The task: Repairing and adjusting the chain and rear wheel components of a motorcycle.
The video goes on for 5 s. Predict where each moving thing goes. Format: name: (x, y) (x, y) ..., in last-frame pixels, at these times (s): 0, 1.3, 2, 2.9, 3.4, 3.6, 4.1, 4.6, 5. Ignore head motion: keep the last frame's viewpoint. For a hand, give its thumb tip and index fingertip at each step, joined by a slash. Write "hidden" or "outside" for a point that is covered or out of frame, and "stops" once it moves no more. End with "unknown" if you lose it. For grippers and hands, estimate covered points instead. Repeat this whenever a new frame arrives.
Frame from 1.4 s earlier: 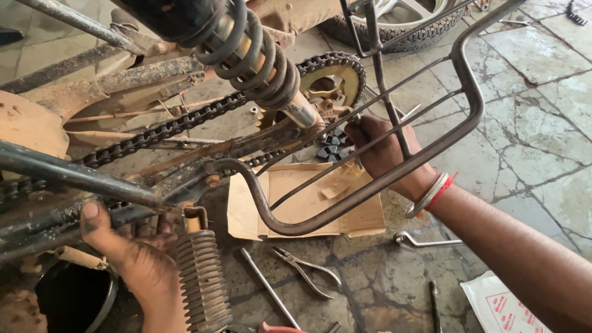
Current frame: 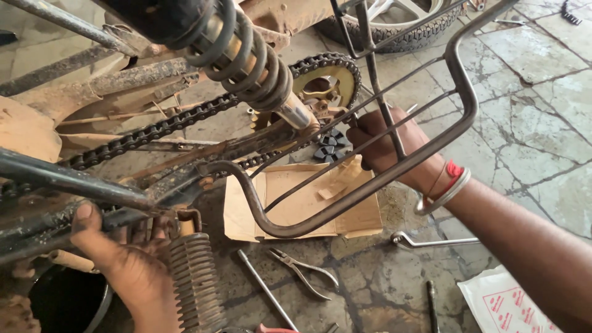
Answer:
small open-end spanner: (353, 121) (354, 124) (353, 131) (290, 214) stops
long offset ring spanner: (444, 242) (444, 242) (444, 242) (454, 238) (443, 164) (442, 106) (432, 70) (431, 81) (436, 73)
motorcycle drive chain: (171, 125) (173, 124) (172, 123) (181, 117) (173, 125) (169, 125) stops
left hand: (81, 209)/(112, 196) (97, 202)/(115, 203) (97, 203)/(117, 195) (103, 206)/(119, 210) (98, 208)/(112, 203) (96, 209)/(108, 208) (97, 209)/(112, 208) (99, 205)/(117, 210) (98, 209)/(111, 212)
right hand: (355, 140)/(363, 147) (343, 134)/(351, 140) (346, 142)/(352, 149) (440, 256)/(435, 234) (398, 173)/(393, 168) (383, 126)/(379, 121) (383, 112)/(377, 112) (387, 118)/(378, 115) (432, 79)/(434, 74)

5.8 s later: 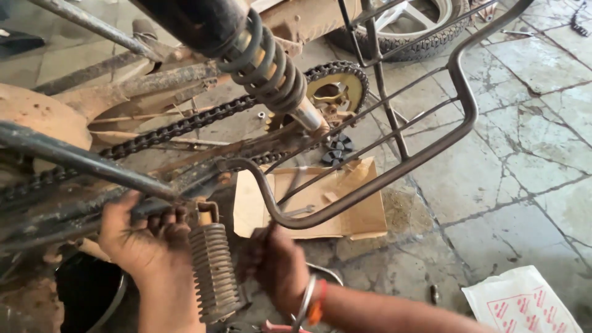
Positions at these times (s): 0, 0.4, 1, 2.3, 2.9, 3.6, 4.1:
long offset ring spanner: (283, 211) (363, 188) (440, 84) (400, 131) (353, 165) (330, 185) (419, 159)
motorcycle drive chain: (185, 126) (183, 127) (184, 125) (192, 123) (195, 127) stops
left hand: (127, 191)/(141, 195) (125, 196)/(136, 201) (121, 197)/(137, 199) (127, 193)/(139, 198) (137, 194)/(149, 195) (143, 193)/(148, 196) (131, 199)/(144, 205)
right hand: (278, 222)/(262, 244) (367, 196)/(380, 205) (435, 98)/(447, 86) (407, 132)/(421, 135) (358, 172)/(349, 188) (333, 192)/(316, 206) (415, 161)/(436, 168)

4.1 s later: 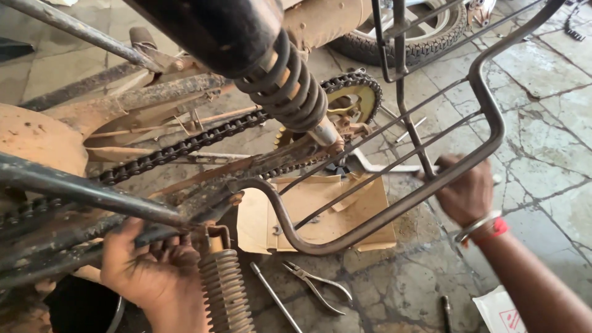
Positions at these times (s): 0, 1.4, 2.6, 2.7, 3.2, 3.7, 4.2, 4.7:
long offset ring spanner: (421, 169) (430, 112) (438, 106) (440, 108) (437, 116) (389, 150) (377, 161) (372, 165)
motorcycle drive chain: (199, 142) (191, 141) (195, 136) (197, 134) (200, 136) (198, 134) (205, 132) (208, 129)
left hand: (127, 221)/(140, 227) (116, 226)/(131, 223) (113, 220)/(128, 217) (110, 217)/(128, 213) (121, 215)/(137, 215) (125, 214)/(141, 219) (134, 211)/(146, 211) (136, 212)/(158, 209)
right hand: (417, 173)/(438, 179) (416, 125)/(458, 112) (437, 121)/(480, 94) (434, 121)/(472, 100) (426, 123)/(474, 113) (390, 153)/(412, 154) (380, 161)/(380, 164) (376, 167)/(374, 176)

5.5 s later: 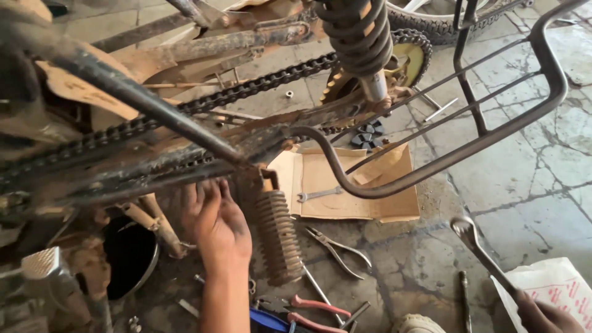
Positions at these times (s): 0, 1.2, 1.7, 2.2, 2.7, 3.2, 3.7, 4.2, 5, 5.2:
long offset ring spanner: (507, 285) (465, 226) (465, 226) (465, 226) (465, 226) (461, 223) (461, 217) (329, 195) (291, 168) (288, 168)
motorcycle drive chain: (242, 92) (249, 82) (250, 87) (236, 72) (183, 95) (198, 88) (209, 96) (215, 98) stops
left hand: (208, 186)/(194, 165) (164, 201)/(197, 166) (158, 174)/(147, 168) (177, 130)/(187, 139) (159, 127)/(175, 122) (156, 114)/(174, 119) (190, 146)/(191, 158) (276, 204)/(250, 174) (227, 211)/(233, 178) (240, 211)/(227, 194)

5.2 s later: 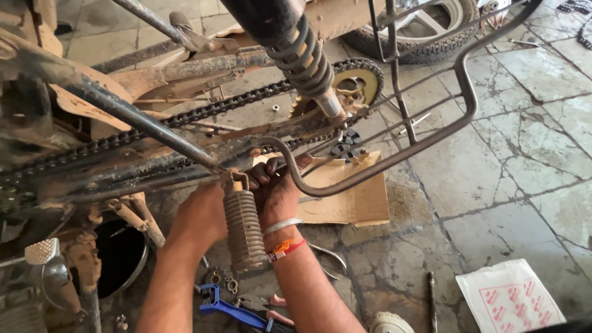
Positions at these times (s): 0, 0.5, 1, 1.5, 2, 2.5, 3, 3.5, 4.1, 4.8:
long offset ring spanner: (282, 169) (296, 173) (312, 172) (304, 178) (279, 161) (277, 159) (299, 174) (377, 137) (323, 183) hidden
left hand: (238, 209)/(227, 194) (249, 203)/(251, 200) (299, 211)/(291, 195) (278, 204)/(276, 199) (237, 209)/(225, 184) (216, 211)/(218, 192) (277, 206)/(268, 204) (297, 199)/(281, 183) (163, 154)/(177, 152) (155, 150)/(157, 154)
right hand: (307, 156)/(271, 171) (315, 165)/(284, 183) (324, 171)/(302, 187) (338, 169)/(317, 173) (323, 154)/(292, 161) (328, 146)/(289, 151) (334, 157)/(302, 174) (373, 137)/(371, 133) (346, 157)/(328, 172) (335, 142)/(306, 157)

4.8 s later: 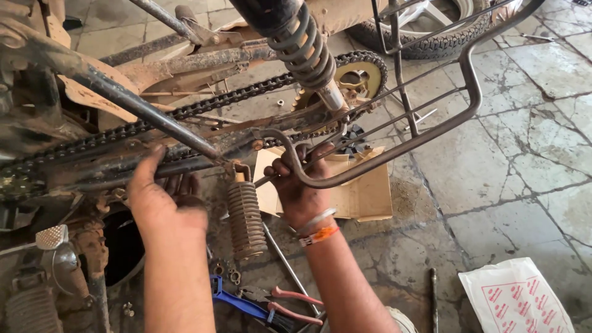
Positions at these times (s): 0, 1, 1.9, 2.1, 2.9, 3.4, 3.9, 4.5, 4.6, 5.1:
small open-end spanner: (296, 196) (296, 196) (287, 199) (301, 193) (388, 115) (382, 111) (379, 119) (366, 148) (375, 142) (385, 114)
long offset ring spanner: (287, 170) (432, 217) (419, 266) (419, 266) (419, 266) (419, 266) (419, 266) (419, 266) (419, 266) hidden
motorcycle drive chain: (216, 102) (206, 100) (199, 107) (204, 104) (207, 100) stops
left hand: (157, 150)/(159, 154) (153, 144)/(172, 131) (163, 142)/(174, 124) (163, 155)/(175, 139) (154, 144)/(167, 132) (157, 144)/(168, 129) (155, 147)/(168, 133) (147, 151)/(164, 136) (152, 150)/(170, 140) (153, 147)/(165, 133)
right hand: (333, 142)/(305, 156) (408, 173)/(408, 185) (297, 199)/(293, 196) (301, 200)/(298, 192) (389, 115)/(401, 109) (388, 111)/(394, 118) (379, 122)/(379, 122) (368, 152)/(363, 156) (374, 144)/(370, 149) (382, 118)/(389, 119)

